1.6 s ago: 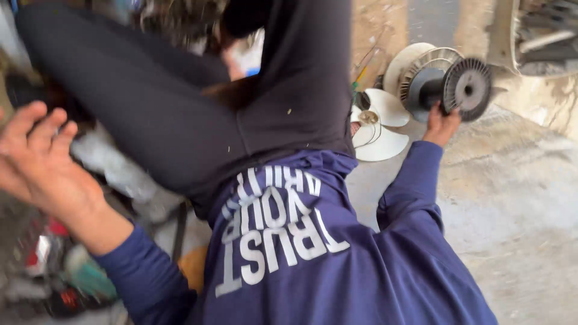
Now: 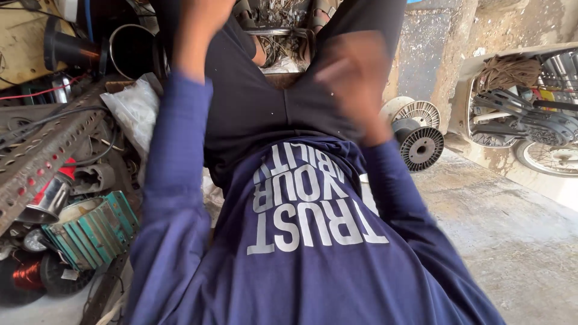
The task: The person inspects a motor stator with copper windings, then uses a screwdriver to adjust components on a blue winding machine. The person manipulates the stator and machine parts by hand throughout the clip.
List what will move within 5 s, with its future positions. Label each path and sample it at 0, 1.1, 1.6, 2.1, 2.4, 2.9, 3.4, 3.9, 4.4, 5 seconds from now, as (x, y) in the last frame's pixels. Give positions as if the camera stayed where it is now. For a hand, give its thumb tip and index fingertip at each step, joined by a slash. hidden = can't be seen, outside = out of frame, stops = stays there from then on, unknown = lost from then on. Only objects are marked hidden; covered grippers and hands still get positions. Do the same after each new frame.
copper-wound stator with steel shaft: hidden hidden hidden hidden hidden outside (193, 33) (185, 17) outside outside
left hand: outside/(220, 2) outside outside (420, 121)/(405, 124) (409, 169)/(393, 171) (246, 115)/(245, 110) (200, 104)/(211, 105) (120, 19)/outside outside outside

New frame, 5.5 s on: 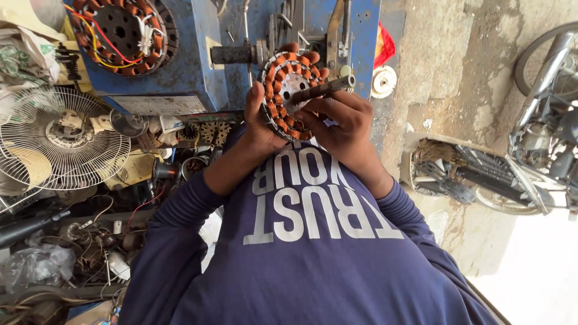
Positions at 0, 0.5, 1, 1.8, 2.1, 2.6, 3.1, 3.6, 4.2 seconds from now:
left hand: (255, 87)/(297, 50) (256, 84)/(301, 52) (269, 133)/(283, 52) (269, 138)/(280, 53) (273, 133)/(283, 51) (271, 127)/(282, 50) (270, 126)/(284, 51) (275, 130)/(285, 52) (283, 134)/(281, 52)
right hand: (300, 114)/(306, 109) (343, 125)/(347, 123) (293, 133)/(291, 119) (296, 132)/(297, 128) (291, 136)/(293, 130) (298, 137)/(298, 131) (293, 138)/(292, 129) (299, 130)/(298, 125) (295, 132)/(299, 130)

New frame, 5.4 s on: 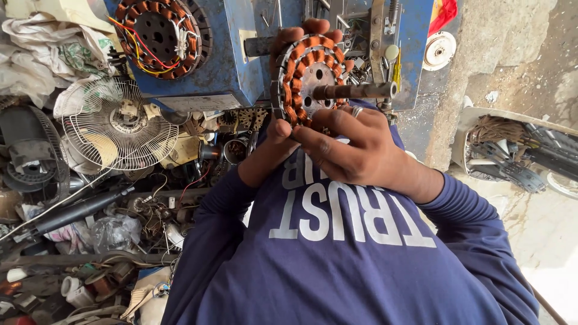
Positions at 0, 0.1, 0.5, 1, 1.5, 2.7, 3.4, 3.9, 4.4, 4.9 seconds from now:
copper-wound stator with steel shaft: (312, 86) (309, 88) (304, 93) (300, 97) (311, 101) (335, 115) (329, 98) (324, 99) (321, 88) (305, 84)
left hand: (284, 128)/(297, 37) (276, 127)/(298, 37) (228, 99)/(299, 27) (228, 119)/(297, 34) (260, 147)/(300, 43) (266, 94)/(365, 60) (255, 78)/(346, 26) (256, 93)/(340, 23) (250, 84)/(328, 13) (242, 86)/(306, 19)
right hand: (307, 145)/(299, 129) (308, 155)/(302, 133) (421, 113)/(434, 107) (334, 129)/(332, 118) (326, 131)/(327, 115) (428, 15)/(422, 11) (375, 69)/(364, 61) (367, 107)/(357, 109) (354, 127)/(362, 104) (335, 136)/(342, 128)

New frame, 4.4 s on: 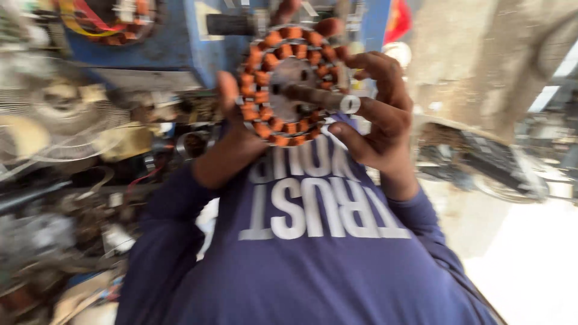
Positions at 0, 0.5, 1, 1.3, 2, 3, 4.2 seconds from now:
copper-wound stator with steel shaft: (290, 86) (273, 80) (285, 89) (281, 82) (279, 86) (241, 109) (225, 116)
yellow screwdriver: (361, 70) (361, 70) (361, 70) (361, 70) (361, 70) (467, 108) (333, 195)
left hand: (211, 79)/(296, 5) (203, 82)/(271, 11) (226, 92)/(273, 19) (231, 76)/(272, 21) (221, 97)/(266, 12) (235, 165)/(190, 70) (229, 204)/(148, 86)
right hand: (325, 127)/(332, 103) (305, 136)/(313, 128) (314, 120)/(319, 109) (347, 100)/(374, 47) (400, 67)/(409, 38) (445, 117)/(464, 109) (365, 205)/(393, 205)

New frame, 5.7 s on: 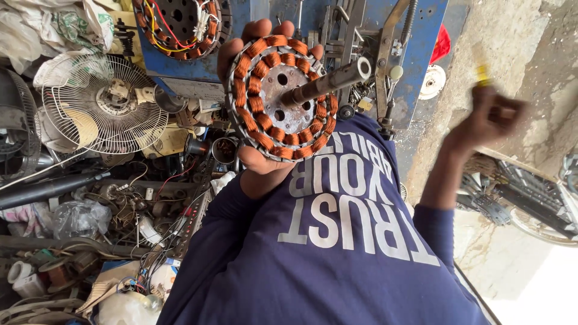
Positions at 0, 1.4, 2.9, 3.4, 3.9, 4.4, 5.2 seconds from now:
copper-wound stator with steel shaft: (284, 98) (308, 82) (344, 73) (385, 75) (402, 76) (403, 67) (412, 60)
yellow screwdriver: (482, 72) (423, 78) stops
left hand: (245, 164)/(244, 54) (227, 57)/(313, 22) (294, 90)/(319, 75) (390, 131)/(385, 27) (394, 108)/(463, 14) (388, 81)/(403, 66) (377, 80)/(405, 53)
right hand: (487, 88)/(494, 95) (447, 80)/(458, 76) (375, 5)/(355, 29) (442, 76)/(427, 67) (390, 100)/(391, 88) (387, 93)/(384, 91) (400, 72)/(399, 76)

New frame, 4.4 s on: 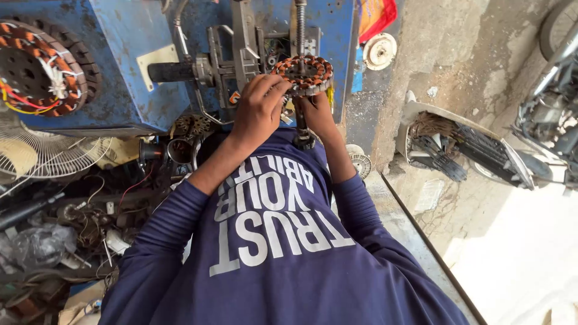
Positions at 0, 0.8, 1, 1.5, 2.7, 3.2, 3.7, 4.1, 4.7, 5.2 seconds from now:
blue metal compartment door: hidden hidden hidden hidden (327, 45) (316, 64) stops
left hand: (282, 99)/(289, 85) (275, 96)/(287, 72) (266, 95)/(279, 70) (212, 149)/(215, 146) (206, 133)/(208, 118) (132, 179)/(132, 158) (133, 182)/(130, 161) (158, 157)/(154, 139) (162, 147)/(158, 134) (170, 147)/(168, 136)
right hand: (301, 96)/(297, 95) (302, 79)/(304, 82) (300, 85)/(298, 80) (344, 73)/(341, 87) (385, 71)/(390, 53) unknown

